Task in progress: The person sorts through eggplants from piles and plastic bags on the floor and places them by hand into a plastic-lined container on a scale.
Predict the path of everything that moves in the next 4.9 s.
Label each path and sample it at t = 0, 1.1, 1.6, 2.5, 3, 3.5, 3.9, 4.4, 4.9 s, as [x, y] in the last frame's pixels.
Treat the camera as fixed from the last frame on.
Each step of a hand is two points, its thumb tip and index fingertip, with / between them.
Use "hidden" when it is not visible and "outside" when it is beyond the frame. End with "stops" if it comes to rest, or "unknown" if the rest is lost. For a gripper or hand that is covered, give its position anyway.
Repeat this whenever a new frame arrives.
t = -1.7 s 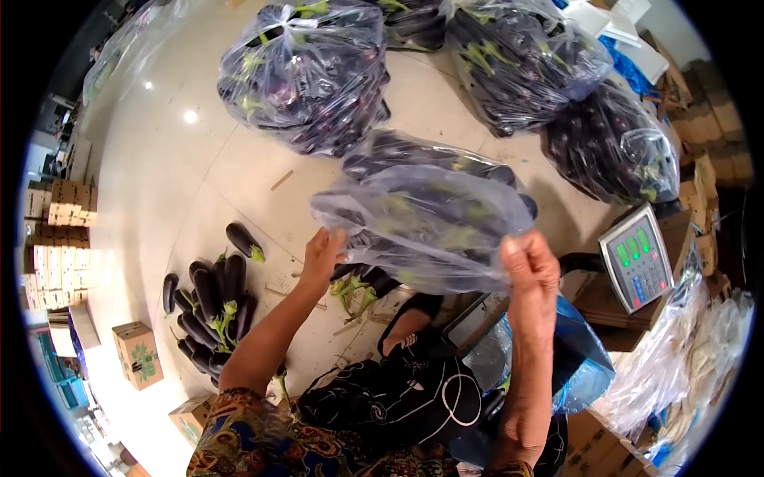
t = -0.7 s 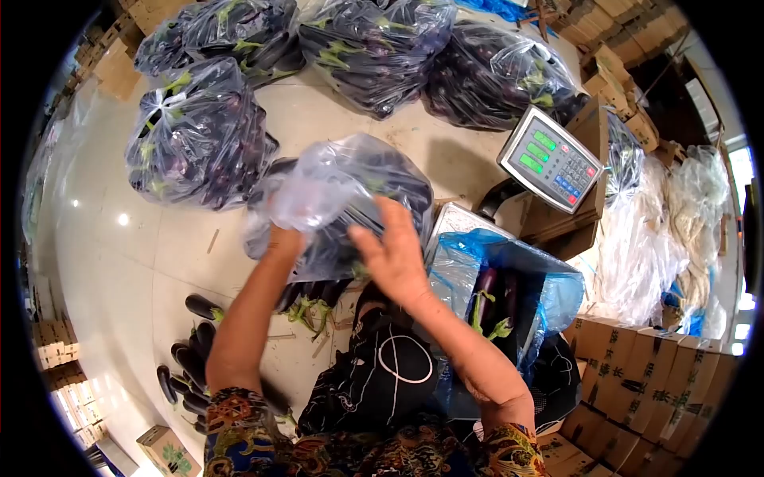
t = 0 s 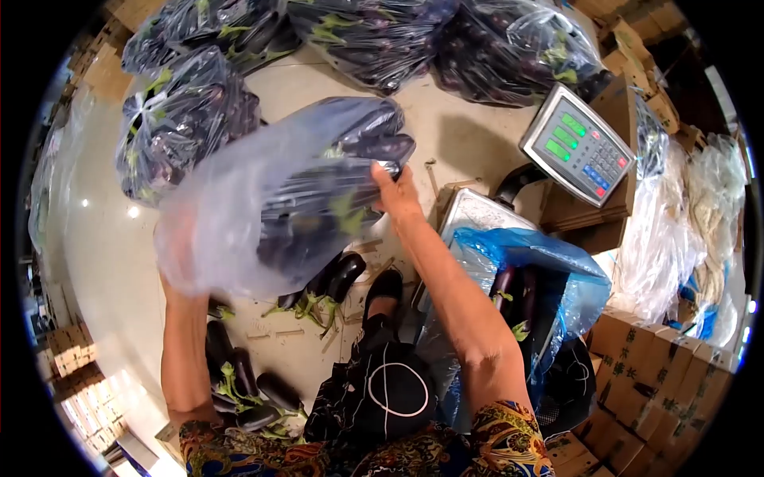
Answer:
clear plastic bag: [281, 197] [282, 189] [310, 195] [322, 164] [371, 142] [256, 163] [232, 231] [228, 182] [357, 202]
left hand: [188, 225]/[190, 206] [169, 220]/[166, 183] [345, 203]/[345, 187] [231, 161]/[232, 158] [387, 170]/[388, 134] [216, 157]/[227, 147] [180, 259]/[194, 247] [258, 251]/[255, 228] [287, 212]/[292, 188]
right hand: [373, 164]/[392, 163] [359, 107]/[362, 127] [308, 212]/[304, 184] [370, 139]/[364, 127] [362, 188]/[351, 185] [405, 187]/[423, 179] [337, 202]/[350, 201] [271, 245]/[270, 214] [358, 355]/[355, 332]

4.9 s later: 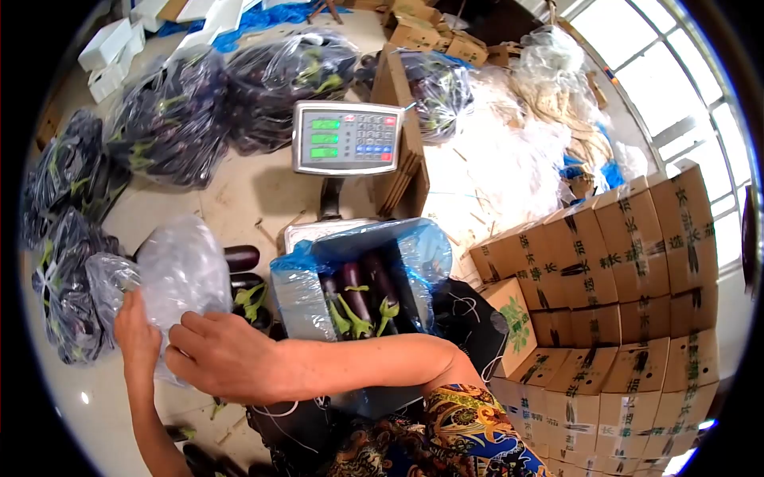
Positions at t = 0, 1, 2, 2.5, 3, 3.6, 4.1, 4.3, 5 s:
clear plastic bag: [173, 280] [365, 168] [378, 173] [250, 230] hidden hidden hidden hidden hidden
left hand: [152, 311]/[149, 294] [292, 73]/[285, 51] [307, 234]/[323, 168] [195, 234]/[202, 217] [583, 72]/[563, 19] [199, 356]/[199, 349] [230, 327]/[228, 321] [236, 299]/[234, 290] [235, 221]/[236, 198]
right hand: [203, 371]/[183, 351] [375, 329]/[360, 313] [328, 249]/[316, 236] [383, 378]/[365, 368] [381, 348]/[371, 341] [373, 355]/[357, 340] [360, 333]/[342, 317] [360, 333]/[342, 316] [353, 320]/[342, 304]

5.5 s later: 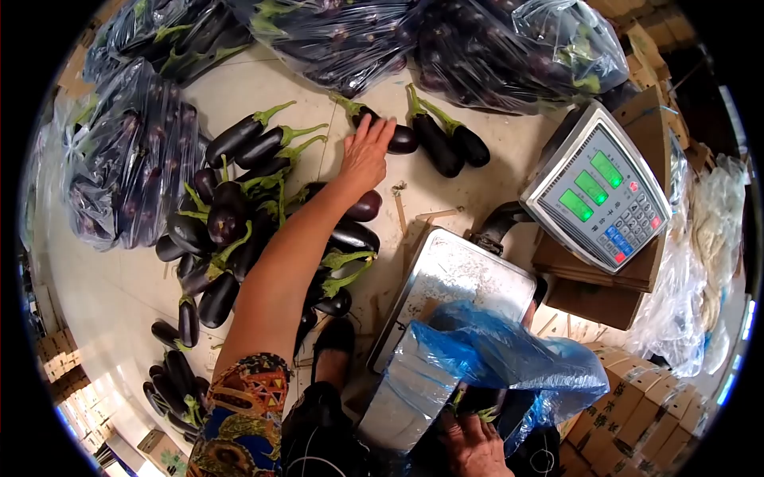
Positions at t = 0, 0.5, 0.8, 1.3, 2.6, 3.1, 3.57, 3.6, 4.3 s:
curved purple eggplant: [388, 134] [364, 147] [376, 148] [400, 210] [284, 382] [279, 384] stops
left hand: [375, 159]/[389, 124] [373, 145]/[352, 147] [378, 141]/[370, 142] [388, 210]/[401, 183] [297, 395]/[291, 353] [286, 392]/[281, 368] [276, 328]/[266, 303] [276, 318]/[266, 291] [277, 311]/[267, 284]

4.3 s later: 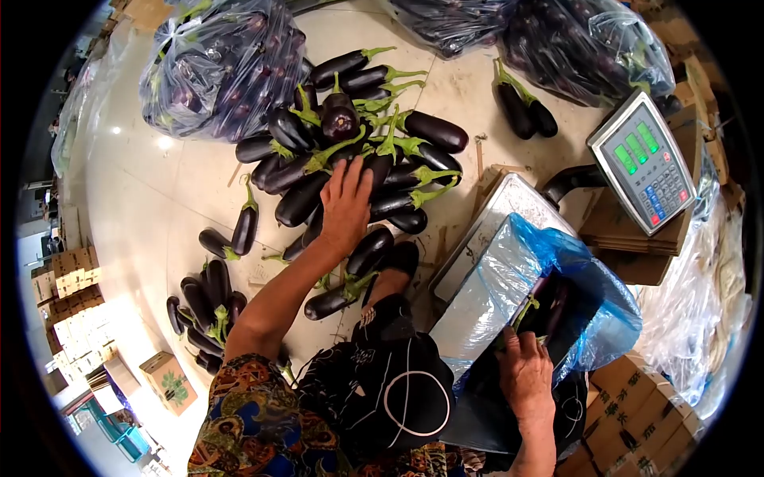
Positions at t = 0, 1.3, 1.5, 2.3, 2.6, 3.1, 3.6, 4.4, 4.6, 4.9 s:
plump dark eggplant: [340, 119] [340, 119] [340, 119] [323, 150] [324, 112] [441, 100] stops
dark eggplant with scarred tip: hidden hidden hidden hidden [341, 152] [336, 155] [370, 153] [635, 413] outside outside
long-stemmed dark eggplant: [392, 205] [391, 213] [397, 179] hidden hidden hidden hidden hidden hidden hidden
left hand: [367, 208]/[371, 175] [393, 229]/[388, 201] [388, 223]/[389, 192] [324, 175]/[310, 147] [329, 135]/[316, 112] [329, 152]/[329, 137] [365, 154]/[375, 135] [645, 374]/[643, 358] [618, 460]/[617, 448] outside
right hand: [503, 355]/[510, 329] [503, 356]/[510, 331] [502, 356]/[509, 332] [501, 351]/[508, 327] [502, 347]/[507, 324] [501, 346]/[507, 324] [505, 344]/[511, 328] [486, 432]/[506, 416] [495, 451]/[510, 440] [489, 445]/[497, 442]

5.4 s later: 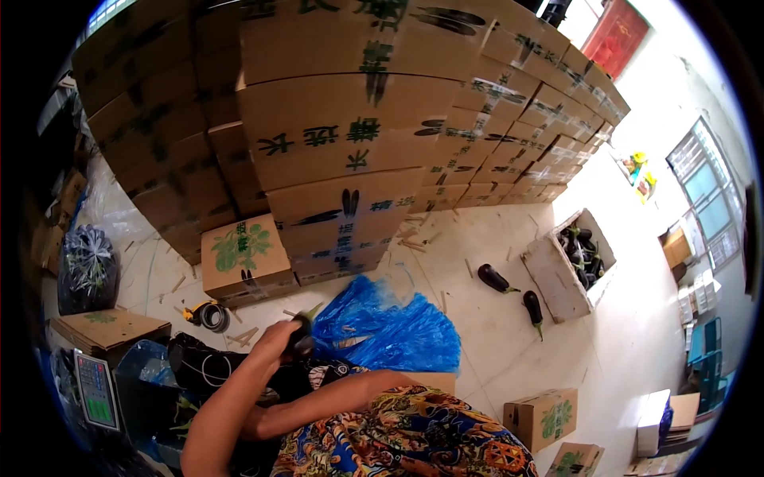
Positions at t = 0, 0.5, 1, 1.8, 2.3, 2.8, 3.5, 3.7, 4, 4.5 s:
long-stemmed dark eggplant: hidden hidden hidden outside outside outside outside outside outside [189, 472]
left hand: [309, 320]/[313, 321] [351, 328]/[361, 300] outside/[138, 465] outside outside outside outside outside outside outside
right hand: [235, 438]/[229, 434] [242, 440]/[233, 435] [222, 453]/[214, 447] [197, 453]/[193, 452] [197, 448]/[197, 450] [197, 442]/[199, 444] [195, 439]/[195, 441] stops

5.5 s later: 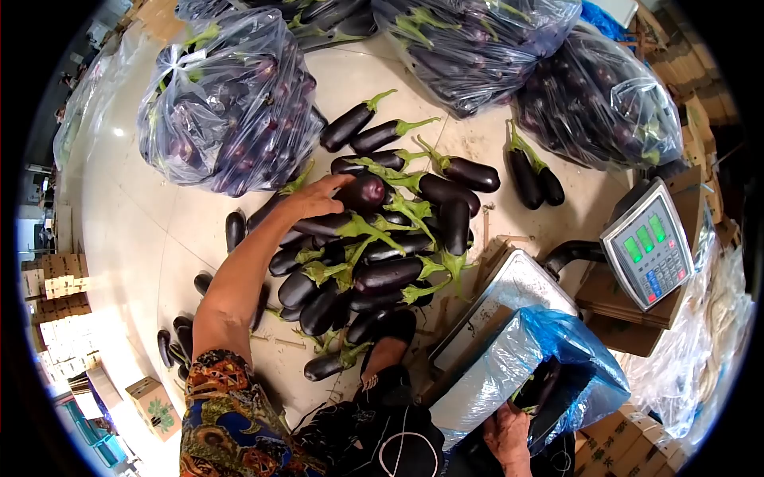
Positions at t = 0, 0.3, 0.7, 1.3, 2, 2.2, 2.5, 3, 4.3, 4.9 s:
large reddish-purple eggplant: [364, 193] [361, 188] [371, 147] [484, 308] outside outside [429, 327] [266, 242] [291, 211] [293, 222]
left hand: [341, 207]/[349, 183] [350, 208]/[349, 171] [364, 180]/[378, 148] [441, 341]/[475, 233] [501, 448]/[606, 384] [526, 438]/[596, 389] [400, 299]/[428, 268] [273, 260]/[257, 236] [303, 223]/[279, 209] [356, 179]/[353, 149]
right hand: [491, 420]/[489, 401] [491, 422]/[487, 406] [485, 426]/[484, 411] [494, 431]/[501, 421] [501, 442]/[507, 430] [498, 443]/[505, 430] [500, 445]/[508, 429] [491, 435]/[497, 418] [490, 425]/[494, 415] [491, 425]/[491, 412]

